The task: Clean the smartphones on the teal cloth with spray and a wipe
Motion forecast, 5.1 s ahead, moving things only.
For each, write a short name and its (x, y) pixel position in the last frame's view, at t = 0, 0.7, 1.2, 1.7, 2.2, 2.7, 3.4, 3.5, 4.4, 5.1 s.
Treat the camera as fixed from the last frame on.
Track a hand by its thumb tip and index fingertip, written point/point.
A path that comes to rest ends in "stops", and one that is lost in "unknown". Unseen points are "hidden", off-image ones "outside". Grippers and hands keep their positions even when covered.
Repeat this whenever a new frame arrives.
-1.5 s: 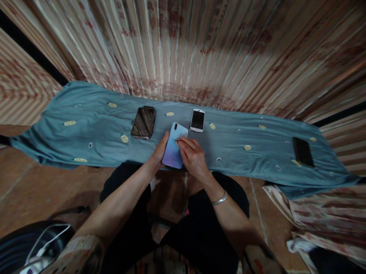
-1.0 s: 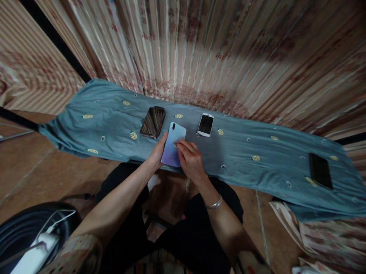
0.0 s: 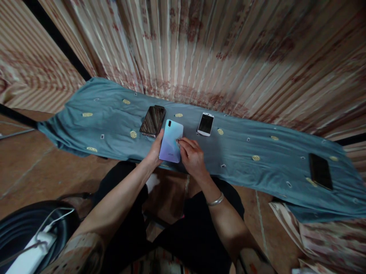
blue-purple gradient smartphone: (171, 142) (170, 138) (171, 137) (172, 137) (177, 141) (178, 143) (177, 140) (176, 139) (171, 136) (176, 141)
small white wipe: (177, 141) (175, 148) (174, 150) (173, 152) (174, 149) (173, 148) (166, 154) (165, 154) (179, 152) (184, 151)
left hand: (163, 130)/(178, 128) (161, 127)/(180, 126) (162, 125)/(181, 126) (163, 126)/(181, 127) (169, 132)/(185, 130) (173, 132)/(187, 132) (170, 130)/(184, 131) (169, 130)/(183, 130) (160, 125)/(177, 126) (168, 129)/(184, 130)
right hand: (181, 146)/(174, 143) (180, 153)/(171, 147) (181, 155)/(171, 151) (177, 157)/(168, 152) (179, 153)/(169, 148) (178, 152)/(168, 147) (167, 158)/(162, 155) (167, 158)/(161, 155) (180, 155)/(175, 152) (185, 148)/(182, 147)

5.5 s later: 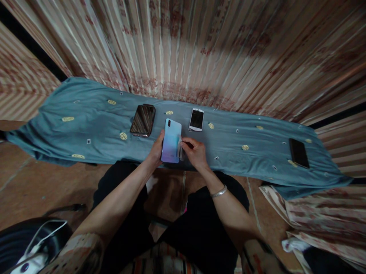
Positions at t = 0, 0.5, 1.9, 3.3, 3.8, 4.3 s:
blue-purple gradient smartphone: (172, 141) (172, 142) (177, 154) hidden (173, 145) (171, 144)
small white wipe: (180, 146) (182, 145) (179, 133) (168, 150) hidden hidden
left hand: (163, 131)/(175, 128) (165, 130)/(176, 131) (175, 139)/(184, 140) unknown
right hand: (180, 142)/(178, 142) (182, 140)/(180, 140) (183, 133)/(174, 130) (174, 152)/(163, 153) (169, 159)/(160, 160) (168, 162)/(159, 165)

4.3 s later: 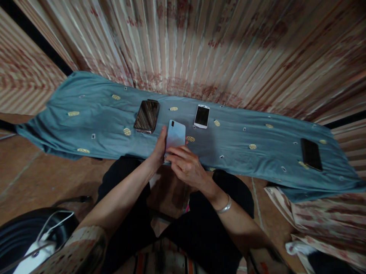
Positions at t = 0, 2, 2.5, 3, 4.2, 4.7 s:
blue-purple gradient smartphone: (175, 141) (176, 141) (177, 143) (178, 144) (177, 144) (181, 133)
right hand: (172, 159)/(163, 162) (174, 156)/(165, 155) (175, 150)/(165, 147) (176, 148)/(167, 145) (179, 137)/(174, 133) (176, 134)/(177, 127)

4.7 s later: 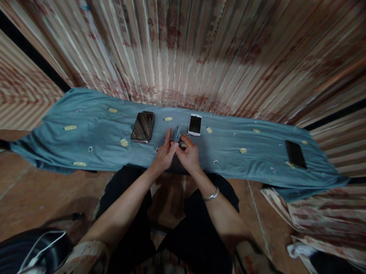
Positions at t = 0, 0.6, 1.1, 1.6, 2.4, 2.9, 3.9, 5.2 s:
blue-purple gradient smartphone: (176, 142) (178, 146) (174, 144) (173, 146) (175, 151) (177, 156) (177, 153) (173, 145)
small white wipe: hidden (187, 149) (186, 148) (188, 139) (189, 136) (184, 136) hidden (167, 158)
left hand: (177, 142)/(170, 129) (163, 134)/(166, 133) (164, 135)/(173, 134) (164, 136)/(171, 135) (169, 139)/(176, 141) (174, 140)/(181, 147) (167, 136)/(175, 139) (156, 132)/(172, 133)
right hand: (172, 143)/(172, 136) (184, 135)/(186, 144) (183, 138)/(183, 141) (188, 139)/(185, 134) (192, 140)/(185, 135) (189, 140)/(180, 136) (173, 153)/(162, 153) (174, 162)/(165, 168)

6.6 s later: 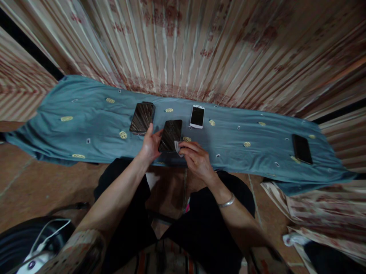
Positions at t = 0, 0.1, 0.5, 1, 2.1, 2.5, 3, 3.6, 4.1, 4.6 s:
blue-purple gradient smartphone: (170, 136) (171, 136) (174, 141) (176, 144) (179, 150) (181, 152) (181, 156) (179, 153) stops
small white wipe: (178, 147) (178, 147) (183, 142) (189, 138) (196, 135) (194, 137) (187, 136) (183, 137) (180, 139) (176, 142)
left hand: (153, 123)/(172, 124) (153, 123)/(172, 124) (157, 125)/(177, 128) (160, 127)/(180, 132) (166, 130)/(182, 134) (171, 132)/(187, 138) (175, 134)/(190, 140) (175, 133)/(186, 137) (174, 132)/(186, 136) (174, 129)/(184, 135)
right hand: (184, 151)/(176, 156) (185, 150)/(176, 155) (189, 147)/(180, 150) (195, 142)/(186, 144) (203, 140)/(193, 135) (200, 140)/(190, 137) (193, 139)/(183, 136) (188, 144)/(177, 139) (184, 145)/(174, 141) (181, 149)/(170, 144)

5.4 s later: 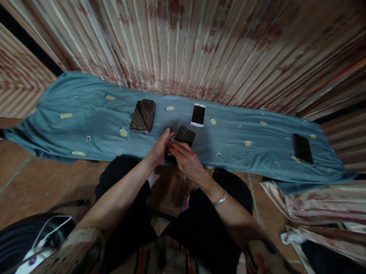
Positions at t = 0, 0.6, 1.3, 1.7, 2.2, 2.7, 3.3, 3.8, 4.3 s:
small white wipe: (170, 149) (166, 154) (170, 153) (173, 151) (177, 146) (181, 139) (185, 134) (188, 131) (186, 134)
right hand: (175, 154)/(164, 150) (172, 159)/(159, 157) (172, 158)/(165, 163) (176, 156)/(169, 163) (183, 148)/(174, 154) (187, 144)/(175, 143) (191, 141)/(179, 135) (193, 139)/(182, 134) (191, 142)/(180, 136)

